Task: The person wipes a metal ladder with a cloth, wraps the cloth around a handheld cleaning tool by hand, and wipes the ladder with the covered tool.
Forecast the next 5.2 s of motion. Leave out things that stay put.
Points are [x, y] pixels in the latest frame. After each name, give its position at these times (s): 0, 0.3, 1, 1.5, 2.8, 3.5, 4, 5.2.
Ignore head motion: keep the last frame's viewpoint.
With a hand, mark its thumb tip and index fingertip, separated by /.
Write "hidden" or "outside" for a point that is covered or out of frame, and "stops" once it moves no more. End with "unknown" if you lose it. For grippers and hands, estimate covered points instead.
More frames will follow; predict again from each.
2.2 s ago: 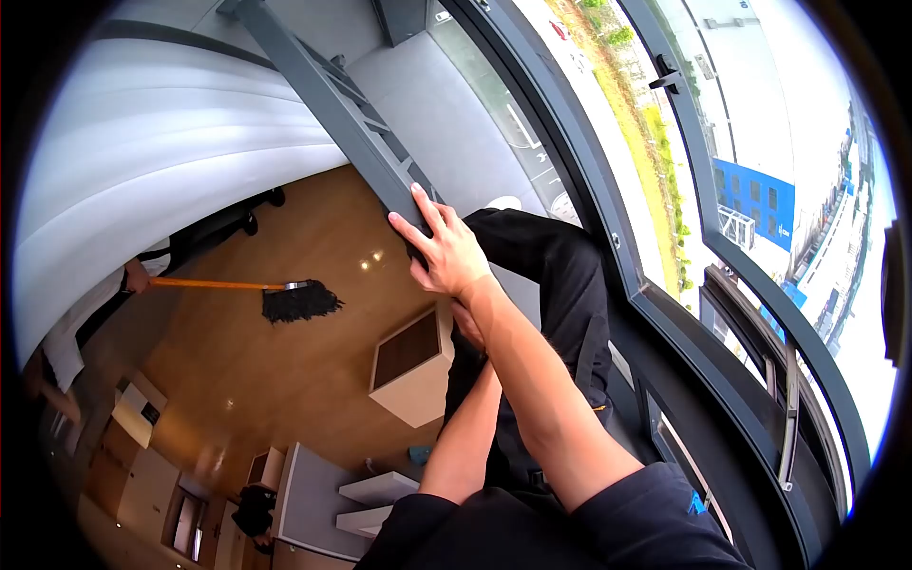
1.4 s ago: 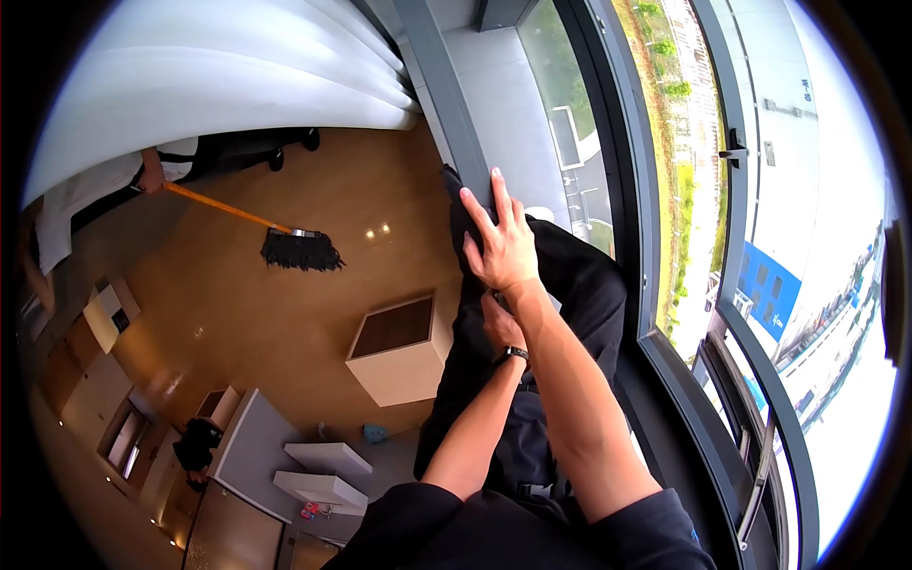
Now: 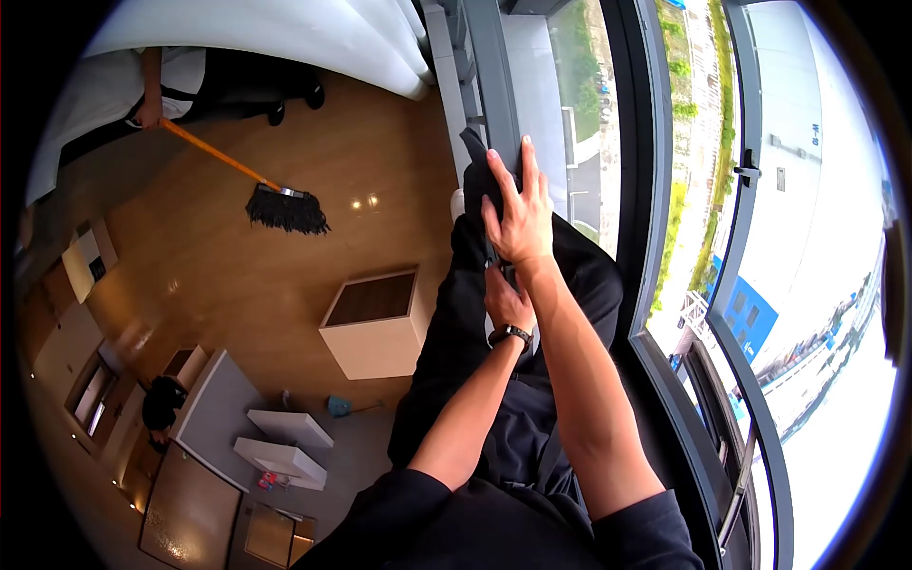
dark gray cleaning cloth: [482, 180] [489, 181] [488, 191] [497, 192] [527, 178] [527, 176] [524, 175] [520, 187]
right hand: [491, 199]/[491, 152] [492, 203]/[494, 153] [493, 203]/[504, 163] [536, 210]/[538, 181] [512, 226]/[544, 187] [504, 224]/[541, 186] [501, 226]/[539, 184] [497, 219]/[533, 189]

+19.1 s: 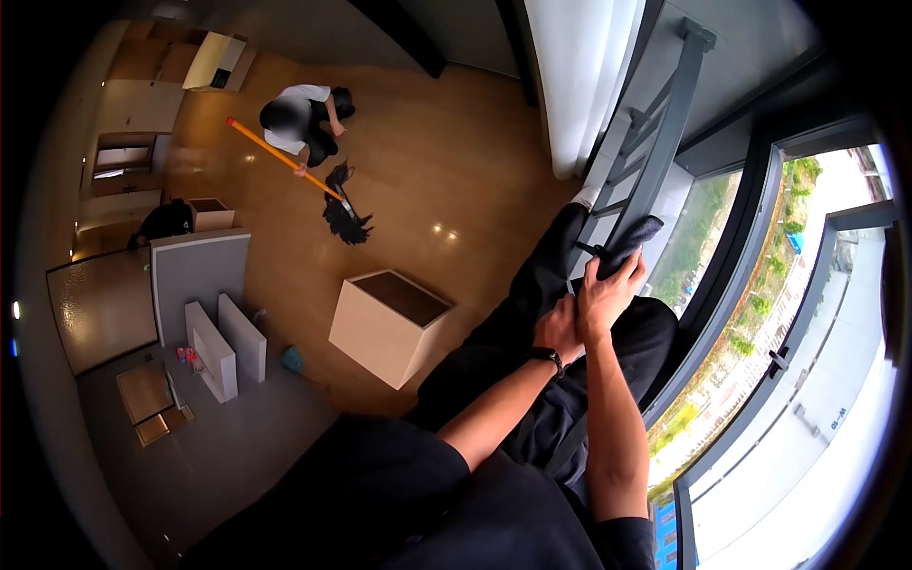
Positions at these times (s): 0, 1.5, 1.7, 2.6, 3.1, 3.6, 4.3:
dark gray cleaning cloth: [626, 247] [636, 218] [636, 218] [623, 241] [629, 238] [626, 238] hidden
right hand: [599, 259]/[640, 244] [609, 242]/[643, 214] [609, 242]/[641, 214] [613, 252]/[623, 236] [612, 256]/[624, 238] [613, 260]/[623, 239] unknown

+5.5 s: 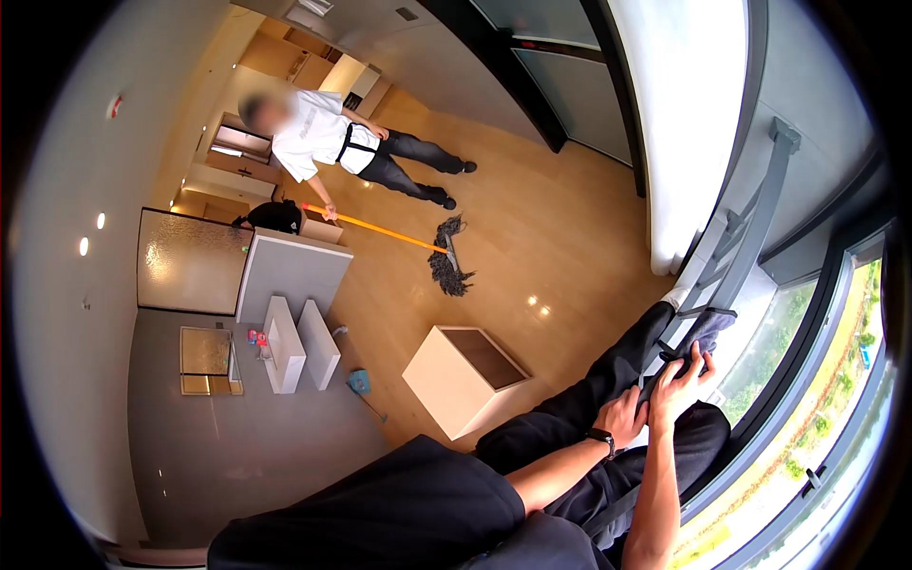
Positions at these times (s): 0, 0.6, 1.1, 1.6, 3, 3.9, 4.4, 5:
right hand: [683, 362]/[698, 343] [683, 362]/[697, 344] [684, 358]/[694, 343] [684, 359]/[694, 344] [643, 371]/[695, 344] [656, 368]/[688, 348] stops

